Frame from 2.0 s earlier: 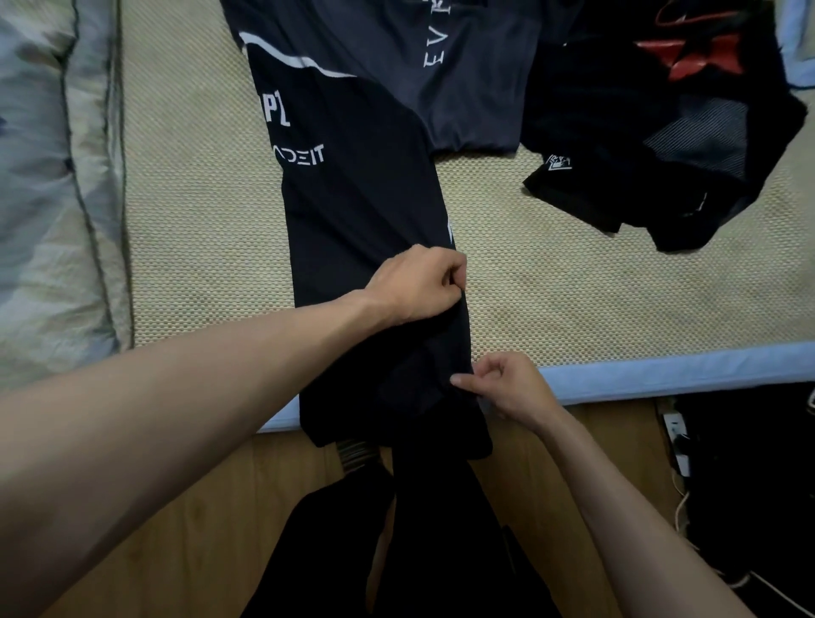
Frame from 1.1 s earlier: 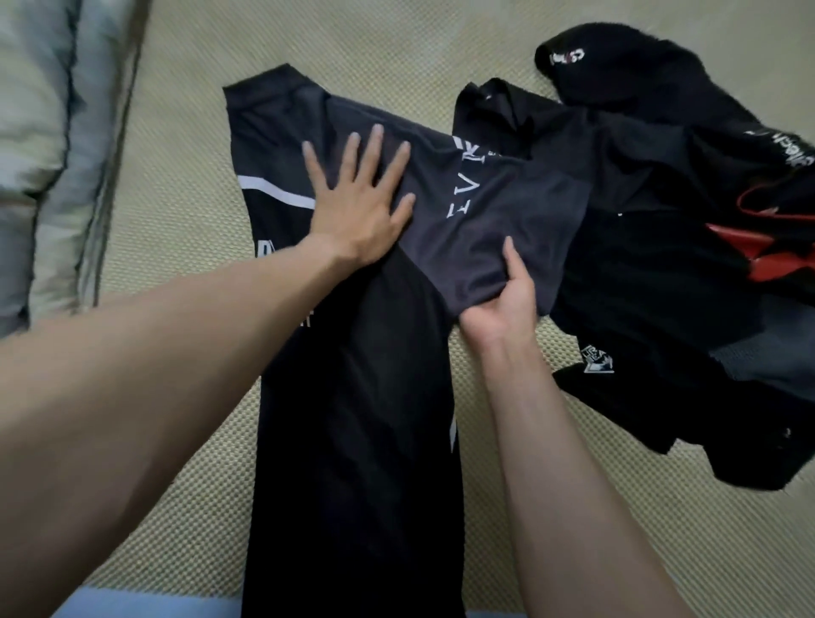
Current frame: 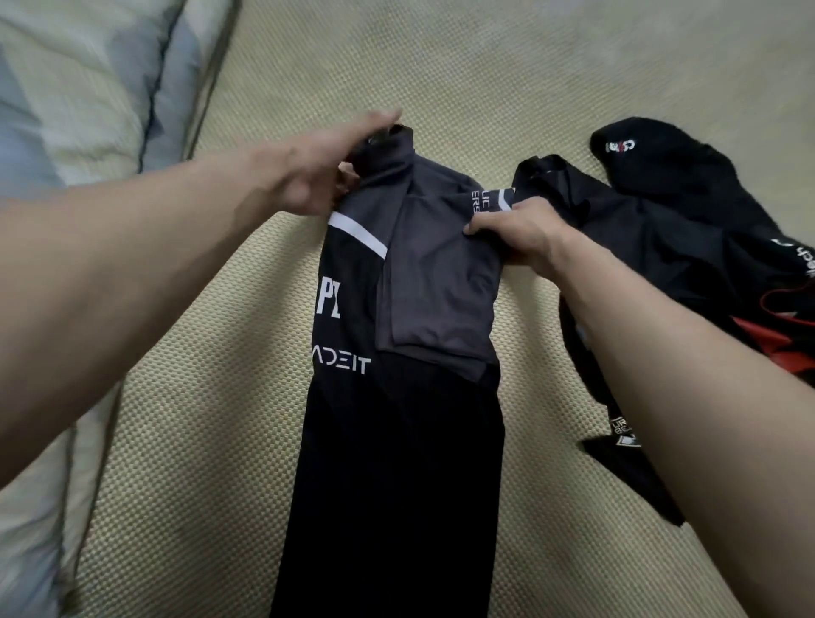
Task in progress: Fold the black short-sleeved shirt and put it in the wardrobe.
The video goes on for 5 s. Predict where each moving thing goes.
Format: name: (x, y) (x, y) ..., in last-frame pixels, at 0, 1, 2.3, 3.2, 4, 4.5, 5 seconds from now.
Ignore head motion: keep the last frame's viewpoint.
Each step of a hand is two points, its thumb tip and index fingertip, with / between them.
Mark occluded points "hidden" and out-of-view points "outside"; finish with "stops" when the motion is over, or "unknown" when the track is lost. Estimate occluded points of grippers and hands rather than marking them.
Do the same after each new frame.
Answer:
black and grey shirt with white lettering: (401, 376) (377, 444) (388, 492) (391, 563) hidden hidden hidden
left hand: (407, 135)/(397, 172) outside/(288, 561) (331, 588)/(320, 554) (354, 486)/(332, 461) unknown
right hand: (460, 230)/(472, 224) (503, 564)/(506, 504) (422, 573)/(434, 528) (430, 489)/(487, 487) unknown

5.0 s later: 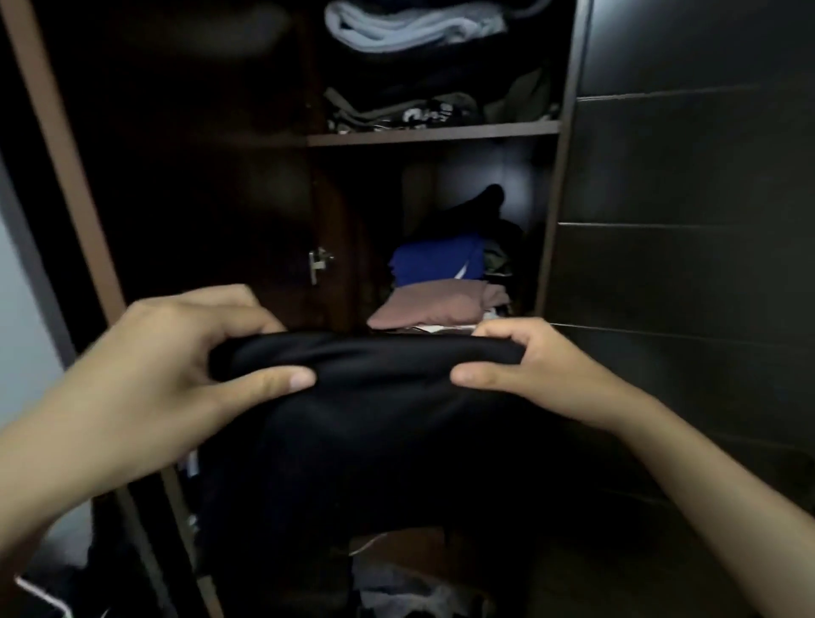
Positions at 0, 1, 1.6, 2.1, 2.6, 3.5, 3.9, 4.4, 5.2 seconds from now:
black and grey shirt with white lettering: (369, 433) (442, 290) (453, 286) hidden hidden hidden hidden hidden hidden
left hand: (317, 389)/(299, 370) (404, 331)/(402, 320) (374, 346)/(373, 335) unknown
right hand: (456, 375)/(459, 368) (457, 316)/(463, 291) (376, 355)/(379, 345) unknown

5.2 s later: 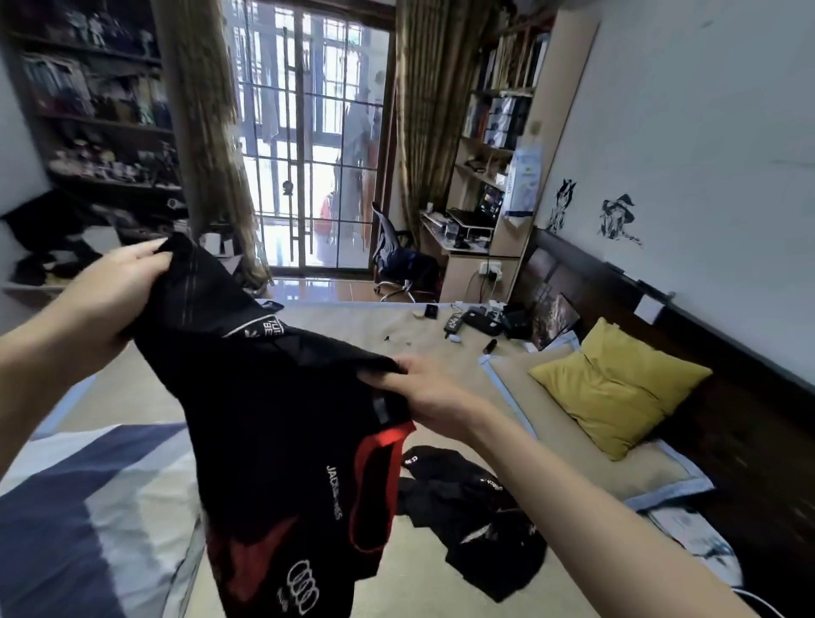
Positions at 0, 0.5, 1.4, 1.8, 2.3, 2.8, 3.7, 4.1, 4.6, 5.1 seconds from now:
black shirt with red collar and star: (280, 446) (371, 480) (310, 495) (284, 492) (348, 513) outside outside outside outside outside
left hand: (183, 261)/(218, 262) (352, 381)/(351, 370) (329, 351)/(331, 349) (238, 330)/(227, 346) (216, 374)/(227, 392) outside (276, 595)/outside (272, 585)/(261, 599) (277, 513)/(268, 526) (231, 584)/(219, 576)
right hand: (357, 376)/(360, 391) (342, 360)/(328, 362) (339, 401)/(327, 371) (387, 387)/(385, 401) (430, 352)/(450, 370) (652, 575)/(651, 600) (372, 555)/(386, 574) (361, 554)/(371, 565) (346, 491)/(355, 498) (337, 548)/(344, 524)

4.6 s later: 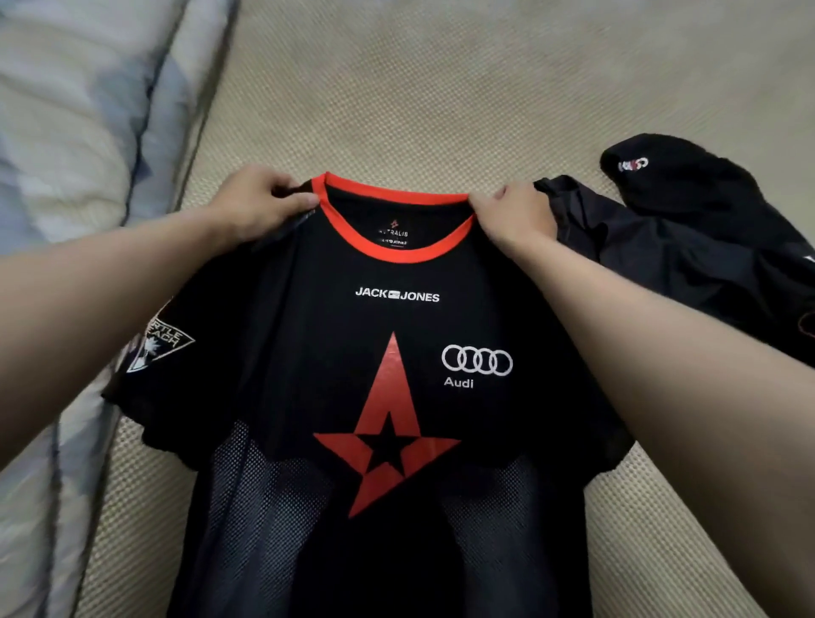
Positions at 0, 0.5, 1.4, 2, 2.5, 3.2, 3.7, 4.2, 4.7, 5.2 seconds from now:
black shirt with red collar and star: (388, 440) (380, 458) (398, 524) (407, 499) (407, 489) (475, 452) (483, 448) (481, 474) (469, 504) outside
left hand: (319, 198)/(299, 218) (215, 312)/(199, 287) (325, 272)/(350, 240) (388, 266)/(382, 265) (405, 257)/(403, 255) (488, 232)/(477, 221) (475, 184)/(473, 185) (474, 251)/(474, 220) outside/(392, 610) outside
right hand: (471, 194)/(484, 212) (436, 309)/(457, 264) (408, 385)/(412, 380) (477, 416)/(474, 407) (472, 398)/(466, 394) (654, 344)/(633, 347) (630, 385)/(621, 386) (633, 418)/(675, 428) (560, 585)/(584, 600) outside

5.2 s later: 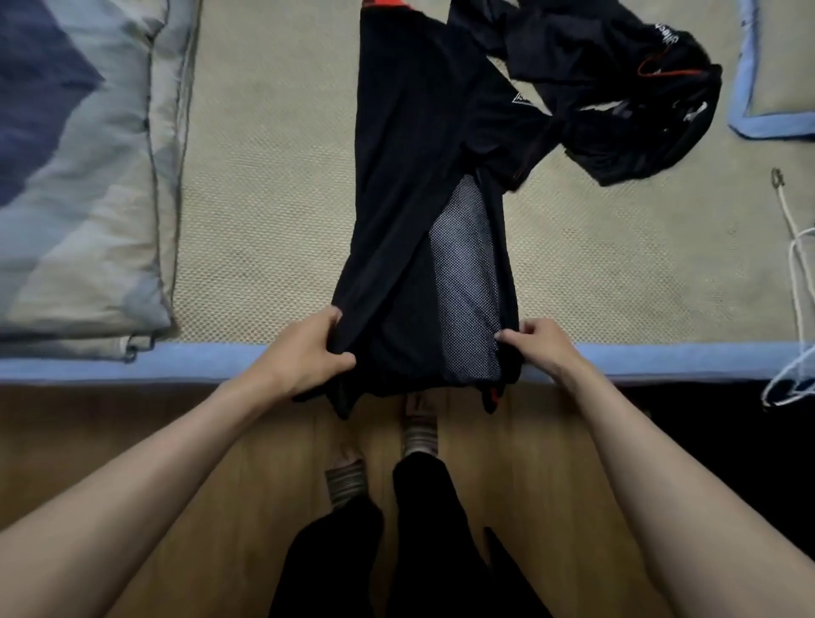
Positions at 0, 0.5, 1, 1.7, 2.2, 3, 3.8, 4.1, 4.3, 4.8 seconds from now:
black shirt with red collar and star: (427, 210) (444, 221) (454, 227) (444, 225) (450, 216) (443, 170) (449, 161) (439, 186) (442, 196) (450, 171)
left hand: (350, 356)/(346, 340) (472, 388)/(470, 385) (401, 359)/(383, 336) (361, 367)/(366, 367) (395, 119)/(386, 112) outside (399, 6)/outside (428, 19)/outside (503, 142)/(504, 117) (384, 67)/(361, 55)
right hand: (495, 337)/(515, 344) (467, 342)/(442, 360) (535, 356)/(537, 350) (517, 385)/(530, 379) (525, 148)/(552, 163) (570, 96)/(581, 108) (554, 110)/(562, 104) (538, 122)/(545, 118) (560, 113)/(561, 107) (497, 66)/(495, 80)

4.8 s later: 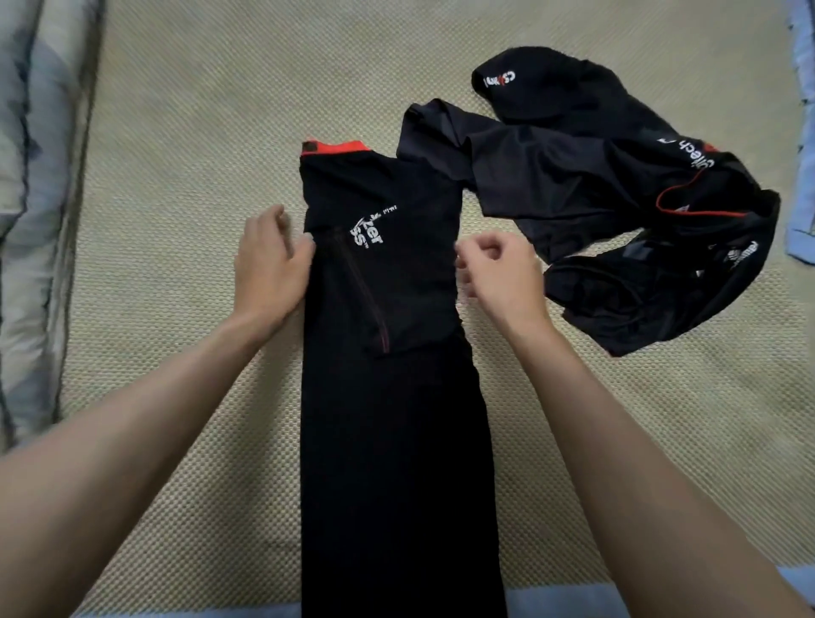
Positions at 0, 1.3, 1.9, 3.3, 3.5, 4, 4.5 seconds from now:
black shirt with red collar and star: (392, 382) (398, 388) (402, 390) (436, 491) outside hidden hidden
left hand: (306, 235)/(281, 213) (281, 559)/(312, 517) (353, 285)/(352, 270) (375, 511)/(362, 473) unknown
right hand: (451, 241)/(453, 249) (499, 497)/(462, 426) (428, 299)/(432, 285) (531, 549)/(536, 529) unknown

